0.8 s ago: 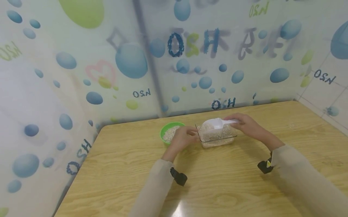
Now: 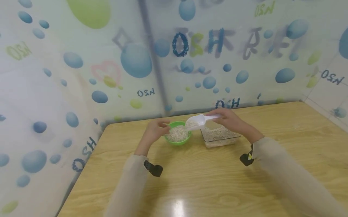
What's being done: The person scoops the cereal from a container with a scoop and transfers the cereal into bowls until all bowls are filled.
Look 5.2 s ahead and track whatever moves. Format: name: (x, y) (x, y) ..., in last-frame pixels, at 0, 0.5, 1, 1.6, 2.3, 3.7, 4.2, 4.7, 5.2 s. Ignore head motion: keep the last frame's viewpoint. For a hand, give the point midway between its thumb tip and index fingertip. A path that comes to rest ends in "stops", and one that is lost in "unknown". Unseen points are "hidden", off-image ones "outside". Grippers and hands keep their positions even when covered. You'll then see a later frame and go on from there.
white plastic scoop: (199, 121) (185, 121) (178, 124) (182, 121) (189, 120) (224, 123) (227, 129) (222, 132) (217, 131)
left hand: (167, 125) (162, 130) (163, 132) (163, 132) (163, 132) (196, 132) (201, 135) stops
right hand: (207, 117) (192, 117) (183, 118) (186, 115) (194, 114) (228, 117) (230, 124) (226, 128) (223, 127)

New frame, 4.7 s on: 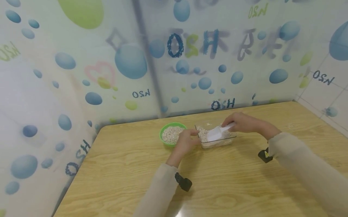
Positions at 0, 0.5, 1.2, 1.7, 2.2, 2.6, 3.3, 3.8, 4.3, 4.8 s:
white plastic scoop: (217, 133) (213, 132) (209, 128) (207, 127) (211, 127) (213, 127) (208, 124) (193, 123) (184, 122) (180, 122)
left hand: (198, 136) (198, 136) (198, 136) (198, 136) (198, 136) (198, 136) (183, 130) (164, 128) (158, 132) (158, 134)
right hand: (222, 128) (219, 128) (212, 120) (210, 121) (217, 123) (220, 123) (216, 120) (201, 119) (190, 118) (184, 117)

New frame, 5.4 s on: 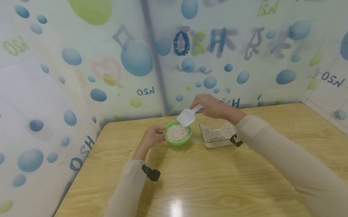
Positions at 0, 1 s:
white plastic scoop: (188, 116) (224, 125)
right hand: (192, 110) (231, 118)

